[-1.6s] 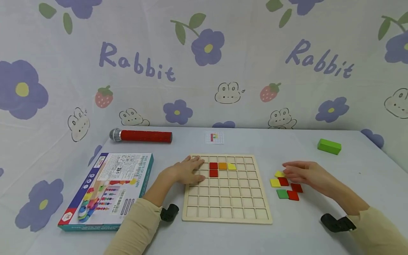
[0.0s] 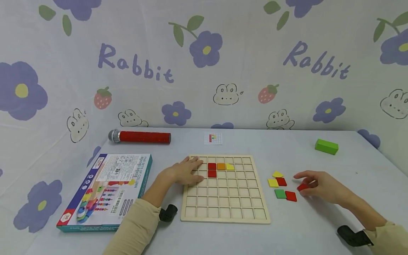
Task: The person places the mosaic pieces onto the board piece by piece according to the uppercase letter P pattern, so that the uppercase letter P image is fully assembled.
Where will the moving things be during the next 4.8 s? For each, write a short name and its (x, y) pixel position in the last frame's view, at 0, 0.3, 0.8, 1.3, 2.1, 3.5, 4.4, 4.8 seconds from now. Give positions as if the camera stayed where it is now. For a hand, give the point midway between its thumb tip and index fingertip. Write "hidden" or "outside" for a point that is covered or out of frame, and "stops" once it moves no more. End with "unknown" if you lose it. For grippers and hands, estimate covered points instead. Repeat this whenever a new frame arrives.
red square tile: (303, 186) (306, 183) (294, 178) (275, 176) (241, 178) (214, 181) stops
right hand: (292, 181) (296, 178) (288, 172) (270, 169) (240, 171) (217, 173) (225, 169) (243, 162)

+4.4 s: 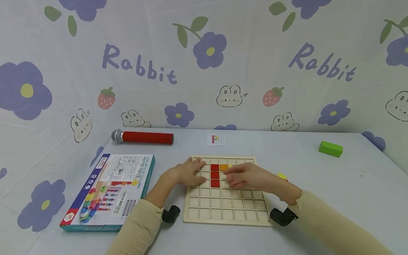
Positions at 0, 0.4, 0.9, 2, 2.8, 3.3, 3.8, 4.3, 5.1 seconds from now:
red square tile: (294, 199) (294, 199) (294, 199) (295, 197) (296, 190) (284, 183) (269, 183) (251, 183) (226, 190)
right hand: (227, 171) (246, 164) (270, 169) (285, 188) (285, 183) (280, 176) (265, 176) (250, 176) (227, 182)

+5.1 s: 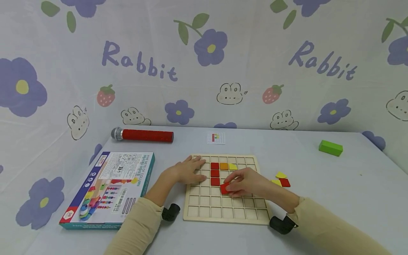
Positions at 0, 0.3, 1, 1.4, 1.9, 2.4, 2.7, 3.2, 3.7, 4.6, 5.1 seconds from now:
red square tile: (226, 188) (223, 189) (216, 190) stops
right hand: (227, 180) (224, 180) (219, 182) (219, 182) (230, 175) (252, 166) (263, 161) (280, 161) (285, 165) (279, 175) (279, 176)

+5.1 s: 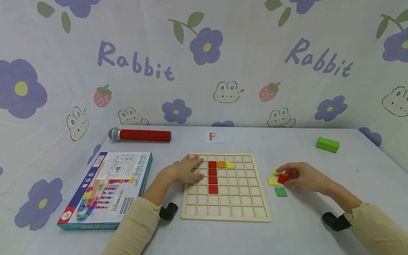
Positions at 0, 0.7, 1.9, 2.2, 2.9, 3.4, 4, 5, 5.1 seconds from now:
red square tile: (283, 179) (276, 175) (236, 190) (228, 193) (216, 198) stops
right hand: (276, 173) (270, 170) (235, 184) (228, 186) (217, 188) (217, 190) (217, 187) (262, 165) (264, 164)

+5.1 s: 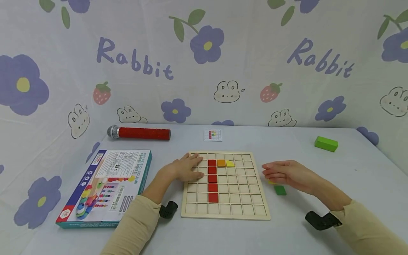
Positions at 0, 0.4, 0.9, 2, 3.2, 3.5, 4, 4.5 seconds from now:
green square tile: (280, 191) (280, 191) (281, 192) (283, 182) (250, 175) (241, 175) (232, 177) (227, 177)
right hand: (263, 163) (269, 166) (271, 175) (276, 178) (249, 168) (241, 168) (233, 170) (229, 170)

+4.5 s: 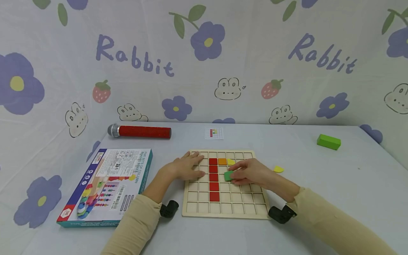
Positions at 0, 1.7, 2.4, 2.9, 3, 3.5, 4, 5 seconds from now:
right hand: (230, 169) (226, 169) (246, 152) (265, 147) (269, 149) (271, 157) (271, 163) (274, 160)

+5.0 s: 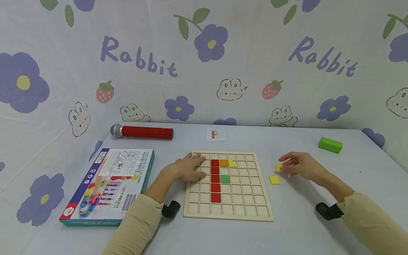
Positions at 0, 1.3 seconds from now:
yellow quarter-circle tile: (279, 168) (243, 176)
right hand: (275, 162) (241, 168)

